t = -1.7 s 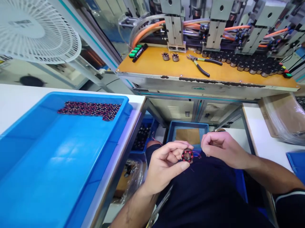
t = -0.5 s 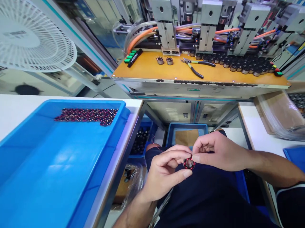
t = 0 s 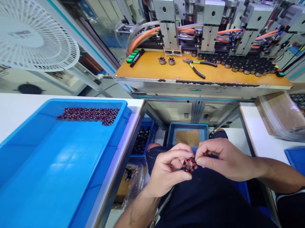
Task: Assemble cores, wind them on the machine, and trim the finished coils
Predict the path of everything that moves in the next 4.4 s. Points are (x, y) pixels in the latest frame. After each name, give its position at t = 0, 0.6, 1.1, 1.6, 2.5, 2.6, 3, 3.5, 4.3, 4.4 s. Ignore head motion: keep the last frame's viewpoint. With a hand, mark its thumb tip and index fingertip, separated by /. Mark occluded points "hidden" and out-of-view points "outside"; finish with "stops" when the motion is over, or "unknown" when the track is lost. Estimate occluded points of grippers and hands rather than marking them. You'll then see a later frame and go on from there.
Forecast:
red-wire wound stator coil: (190, 165) (186, 168) (185, 171) (185, 161) (186, 172) (188, 174) (184, 160) (190, 161) (191, 152) (189, 148)
left hand: (192, 181)/(192, 157) (191, 188)/(190, 165) (186, 191)/(191, 167) (193, 172)/(187, 154) (172, 179)/(192, 161) (185, 178)/(194, 168) (182, 190)/(173, 172) (188, 172)/(190, 159) (190, 162)/(190, 151) (189, 165)/(182, 157)
right hand: (195, 161)/(198, 168) (203, 171)/(202, 169) (195, 174)/(193, 173) (195, 157)/(191, 161) (199, 171)/(193, 178) (199, 169)/(194, 178) (199, 157)/(195, 161) (201, 162)/(198, 166) (204, 152)/(200, 156) (203, 149)/(200, 153)

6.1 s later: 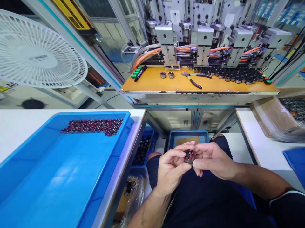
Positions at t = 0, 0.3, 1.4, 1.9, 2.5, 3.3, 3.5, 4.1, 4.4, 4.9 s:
red-wire wound stator coil: (190, 156) (197, 151) (187, 152) (186, 155) (173, 155) (172, 147) (174, 147) (174, 149) (174, 149) (175, 154)
green and black handled cutting pliers: (192, 78) (192, 78) (192, 78) (192, 78) (189, 76) (206, 161) (202, 164) (199, 162) (200, 163) (203, 157)
left hand: (189, 167)/(184, 158) (177, 144)/(176, 141) (189, 157)/(191, 150) (187, 162)/(190, 156) (174, 162)/(175, 158) (173, 152)/(174, 148) (175, 153)/(176, 149) (175, 156)/(176, 151) (176, 156)/(177, 152) (175, 161)/(163, 155)
right hand: (191, 167)/(187, 162) (198, 154)/(197, 149) (216, 140)/(216, 143) (194, 152)/(200, 162) (187, 83)/(191, 76) (212, 182)/(199, 155) (208, 182)/(193, 156) (204, 178)/(187, 156) (202, 178)/(191, 170) (206, 173)/(194, 154)

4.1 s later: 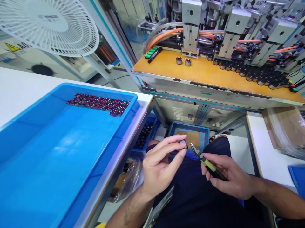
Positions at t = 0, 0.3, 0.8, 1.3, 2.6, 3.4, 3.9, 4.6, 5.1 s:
red-wire wound stator coil: (184, 145) (184, 145) (184, 150) (185, 151) (185, 154) (178, 150) (80, 140) (101, 111) hidden
green and black handled cutting pliers: (207, 163) (207, 164) (211, 158) (216, 168) (209, 171) (217, 98) (205, 66) (206, 67) (205, 69)
left hand: (183, 152)/(186, 148) (184, 152)/(187, 148) (182, 157)/(175, 151) (183, 154)/(184, 149) (180, 161)/(174, 155) (179, 154)/(176, 145) (87, 138)/(92, 136) (108, 110)/(105, 108) unknown
right hand: (210, 181)/(197, 155) (208, 180)/(197, 170) (213, 176)/(202, 153) (221, 189)/(214, 160) (217, 194)/(201, 165) (218, 111)/(211, 92) (205, 71)/(209, 67) (206, 72)/(209, 67) (205, 73)/(208, 72)

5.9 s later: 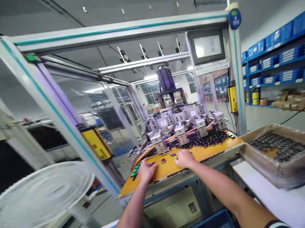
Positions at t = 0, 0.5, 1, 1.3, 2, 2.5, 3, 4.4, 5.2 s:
copper-wire wound stator coil: (150, 165) (141, 182) outside outside outside outside outside outside outside
left hand: (155, 159)/(152, 158) (145, 183)/(134, 175) outside outside outside outside outside outside outside

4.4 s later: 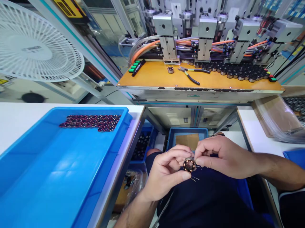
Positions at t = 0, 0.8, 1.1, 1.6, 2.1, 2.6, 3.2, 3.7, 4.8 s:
copper-wire wound stator coil: (189, 165) (187, 169) (185, 174) (184, 172) (187, 161) (186, 156) (187, 156) (188, 168) (183, 151)
left hand: (191, 178)/(191, 158) (193, 187)/(191, 165) (189, 193)/(191, 170) (185, 190)/(190, 167) (193, 177)/(188, 151) (183, 178)/(180, 168) (186, 165)/(186, 155) (175, 163)/(191, 163) (184, 168)/(178, 157)
right hand: (196, 161)/(197, 168) (197, 173)/(200, 178) (205, 169)/(196, 167) (199, 175)/(193, 173) (195, 160)/(193, 164) (197, 153)/(194, 158) (198, 158)/(196, 162) (198, 170)/(194, 171) (196, 154)/(192, 159)

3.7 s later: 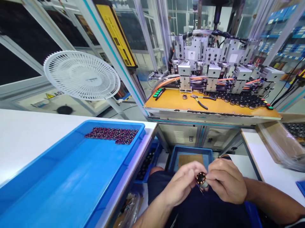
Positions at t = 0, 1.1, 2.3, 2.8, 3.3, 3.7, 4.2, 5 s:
copper-wire wound stator coil: (201, 179) (196, 165) (195, 162) (195, 164) (200, 161) (198, 163) (196, 164) (188, 166)
left hand: (192, 173)/(202, 177) (197, 180)/(192, 170) (196, 171)/(192, 166) (192, 170)/(190, 164) (199, 173)/(197, 158) (198, 170)/(201, 160) (196, 170)/(198, 162) (188, 172)/(191, 169)
right hand: (211, 179)/(207, 181) (208, 168)/(204, 172) (200, 167)/(204, 173) (196, 174)/(192, 166) (204, 165)/(201, 163) (203, 173)/(201, 170) (219, 156)/(219, 160) (197, 118)/(199, 118)

